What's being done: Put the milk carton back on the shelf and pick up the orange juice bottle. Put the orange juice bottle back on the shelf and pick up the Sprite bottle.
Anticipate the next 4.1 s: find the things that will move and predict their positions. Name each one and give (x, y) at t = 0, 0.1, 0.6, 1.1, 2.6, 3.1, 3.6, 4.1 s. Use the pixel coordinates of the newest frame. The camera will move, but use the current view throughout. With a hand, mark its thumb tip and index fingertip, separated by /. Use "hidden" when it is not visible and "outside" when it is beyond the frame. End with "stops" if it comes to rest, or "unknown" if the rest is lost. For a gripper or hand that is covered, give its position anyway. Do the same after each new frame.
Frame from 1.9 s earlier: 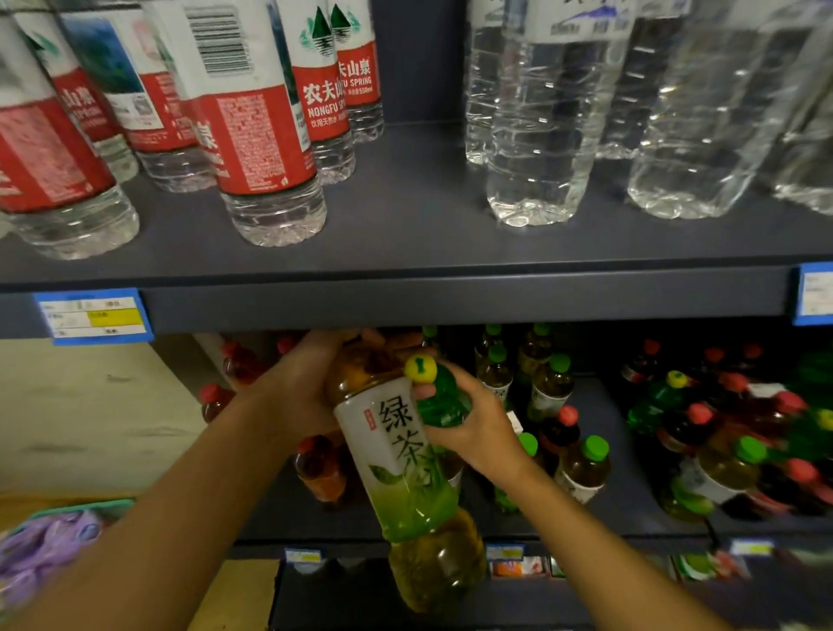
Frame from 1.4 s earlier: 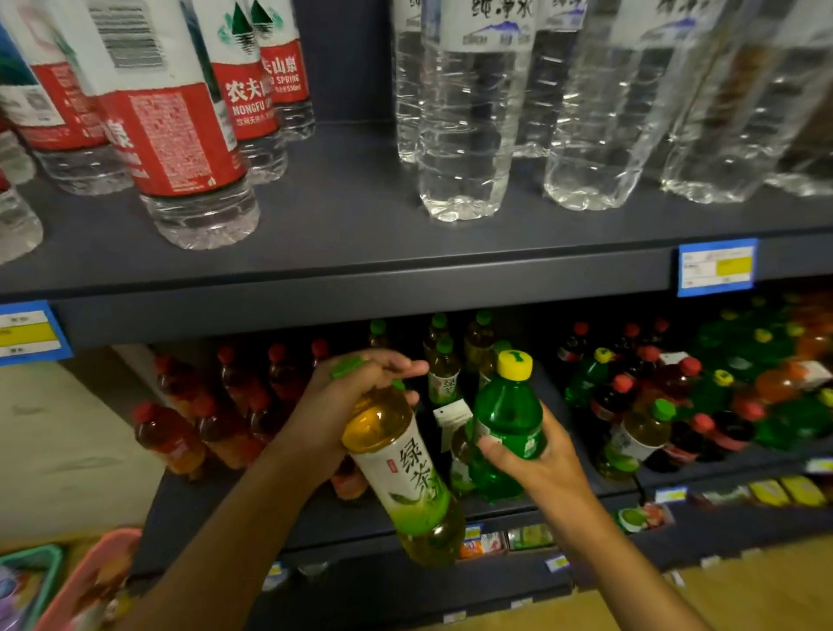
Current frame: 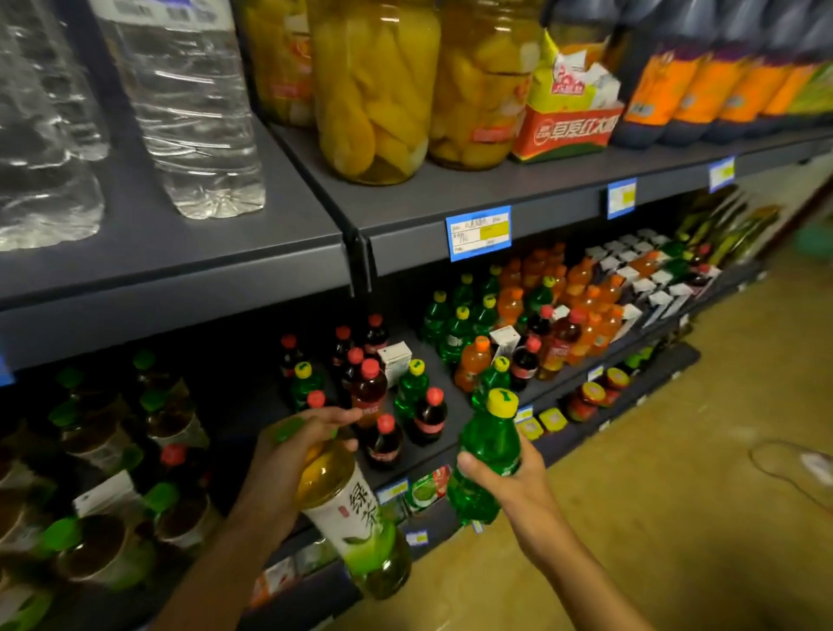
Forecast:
green tea bottle: (349, 514) (367, 503) (481, 435) (505, 378) (500, 346) (525, 333) (551, 352) (546, 359)
green Sprite bottle with yellow cap: (485, 458) (504, 445) (584, 380) (608, 354) (607, 310) (511, 295) (472, 338) (473, 350)
orange juice bottle: (474, 364) (474, 364) (474, 364) (474, 364) (468, 334) (483, 318) (495, 338) (488, 341)
left hand: (335, 427)/(354, 417) (351, 417)/(370, 405) (465, 361)/(476, 356) (476, 326)/(478, 319) (474, 308)/(476, 313) (475, 285)/(492, 273) (499, 298)/(504, 291) (487, 304)/(498, 294)
right hand: (457, 463)/(468, 435) (478, 445)/(488, 422) (564, 376)/(572, 355) (592, 361)/(596, 338) (602, 313)/(590, 297) (504, 300)/(502, 280) (472, 354)/(468, 328) (475, 367)/(470, 344)

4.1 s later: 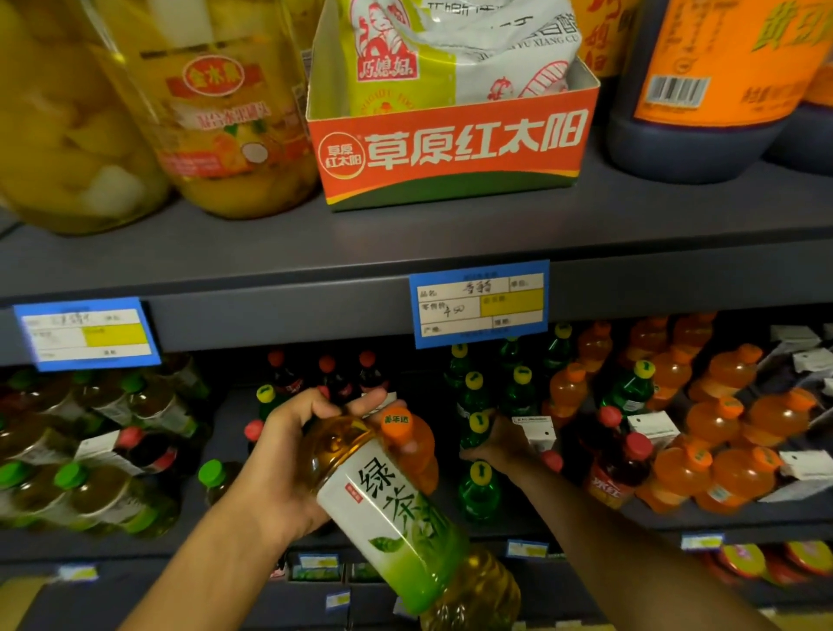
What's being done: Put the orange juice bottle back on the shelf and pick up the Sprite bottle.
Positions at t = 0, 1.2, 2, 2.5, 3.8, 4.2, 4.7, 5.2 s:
green tea bottle: (404, 531) (567, 513) (706, 550) (779, 556) outside outside outside outside
orange juice bottle: (409, 446) (671, 487) outside outside outside outside outside (816, 466)
left hand: (341, 408)/(388, 394) (510, 394)/(549, 369) (652, 419)/(662, 395) (747, 437)/(748, 415) outside outside outside outside
right hand: (460, 459)/(478, 423) (645, 501)/(667, 452) outside outside outside outside outside (796, 478)/(794, 443)

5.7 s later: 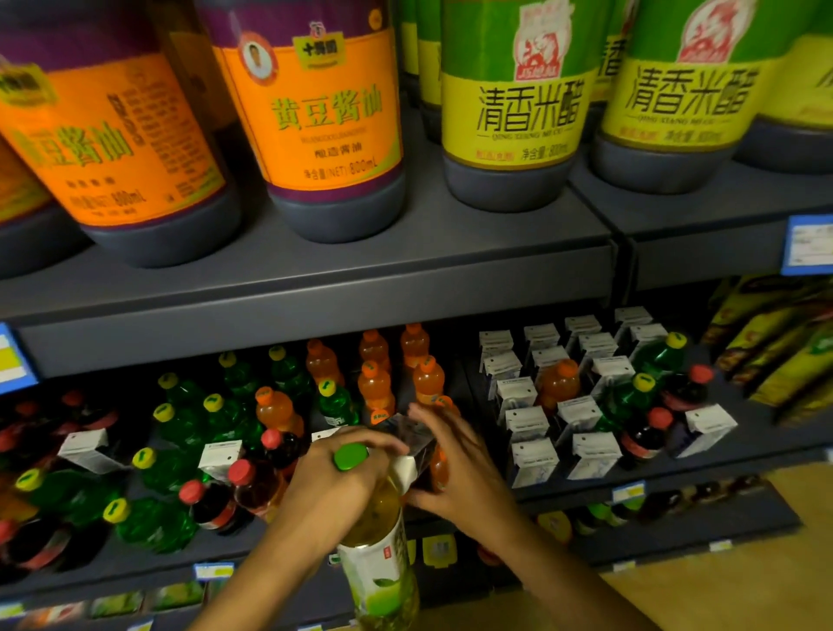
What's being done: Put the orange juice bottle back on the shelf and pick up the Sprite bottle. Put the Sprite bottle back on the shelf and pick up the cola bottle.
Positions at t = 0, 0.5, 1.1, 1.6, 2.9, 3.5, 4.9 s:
green tea bottle: (376, 553) (384, 536) (457, 529) (626, 526) (712, 477) (734, 458) (793, 449)
white and blue milk carton: (409, 449) (501, 444) (661, 494) (826, 459) outside (688, 432) hidden
cola bottle with red cap: (646, 436) (646, 436) (646, 436) (646, 436) (663, 423) (677, 396) (701, 389)
left hand: (381, 450)/(409, 439) (354, 445)/(387, 429) (446, 445)/(471, 446) (586, 451)/(604, 434) (673, 411)/(676, 402) (680, 375)/(686, 360) (730, 368)/(753, 347)
right hand: (394, 497)/(411, 404) (491, 453)/(491, 426) (637, 491)/(633, 463) (790, 461)/(774, 439) outside/(827, 420) (678, 444)/(668, 413) (690, 419)/(678, 356)

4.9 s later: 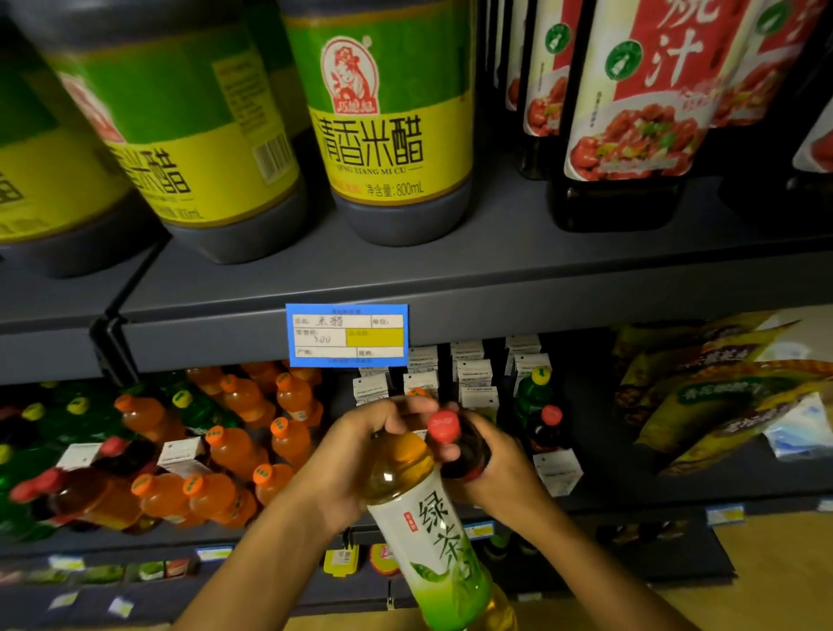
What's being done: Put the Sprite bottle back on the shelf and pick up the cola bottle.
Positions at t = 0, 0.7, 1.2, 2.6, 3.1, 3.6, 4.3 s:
green tea bottle: (429, 540) (205, 538) outside outside outside outside outside
cola bottle with red cap: (457, 446) (391, 492) (185, 517) outside outside outside outside
left hand: (409, 439)/(443, 417) (152, 483)/(156, 467) outside outside outside outside outside
right hand: (424, 480)/(435, 409) (354, 537)/(363, 474) (168, 562)/(152, 509) outside outside outside outside

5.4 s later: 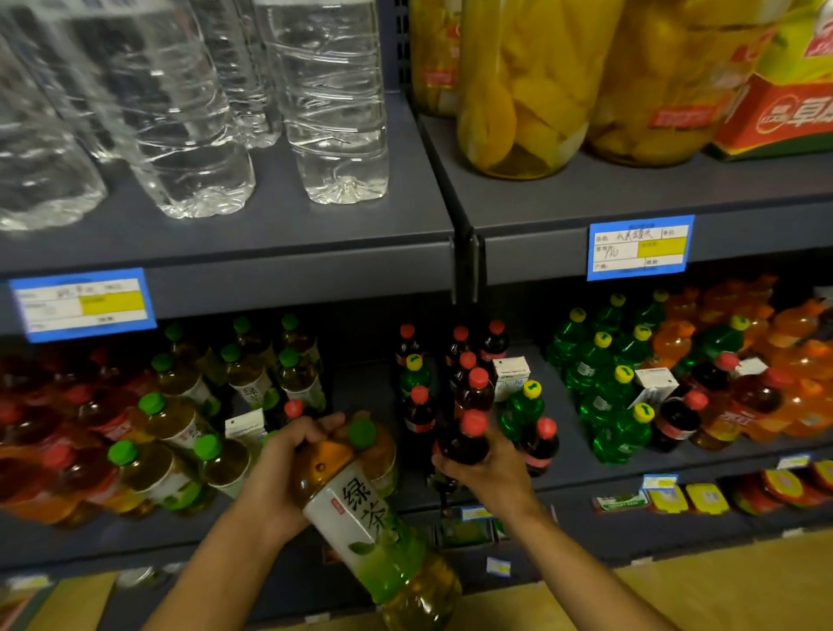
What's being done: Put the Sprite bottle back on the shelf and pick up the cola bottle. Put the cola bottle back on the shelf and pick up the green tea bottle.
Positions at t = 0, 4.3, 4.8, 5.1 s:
green tea bottle: (367, 533) (146, 630) (164, 585) (188, 511)
green tea bottle: (372, 455) (338, 409) (367, 390) (390, 394)
cola bottle with red cap: (298, 415) (316, 423) (340, 394) (351, 393)
left hand: (331, 436)/(347, 420) (118, 575)/(109, 561) (101, 524)/(105, 509) (118, 449)/(126, 433)
right hand: (432, 463)/(447, 434) (282, 409)/(288, 395) (301, 378)/(310, 368) (321, 378)/(325, 356)

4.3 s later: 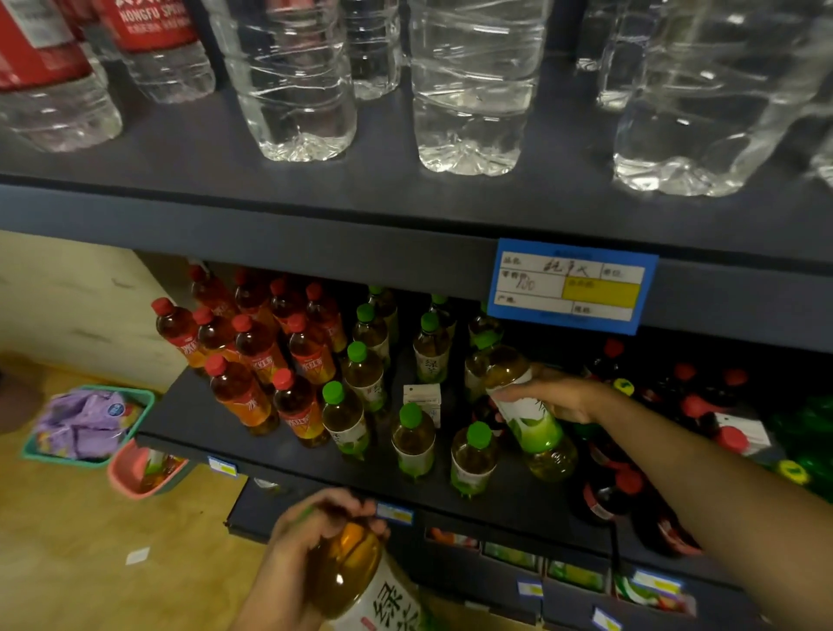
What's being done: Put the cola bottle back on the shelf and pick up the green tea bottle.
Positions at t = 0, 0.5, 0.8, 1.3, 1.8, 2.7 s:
green tea bottle: (377, 596) (427, 574) (489, 519) (540, 397) (495, 400) (491, 406)
green tea bottle: (527, 414) (608, 418) (703, 455) (809, 511) (680, 510) (652, 508)
cola bottle with red cap: (489, 416) (555, 407) (611, 426) hidden hidden hidden
left hand: (344, 521)/(355, 513) (366, 481)/(380, 471) (416, 420)/(437, 409) (570, 337)/(557, 321) (513, 366)/(531, 371) (511, 394)/(521, 387)
right hand: (495, 403)/(486, 384) (571, 390)/(553, 373) (678, 420)/(637, 381) (807, 505)/(705, 425) (649, 472)/(622, 443) (620, 467)/(603, 442)

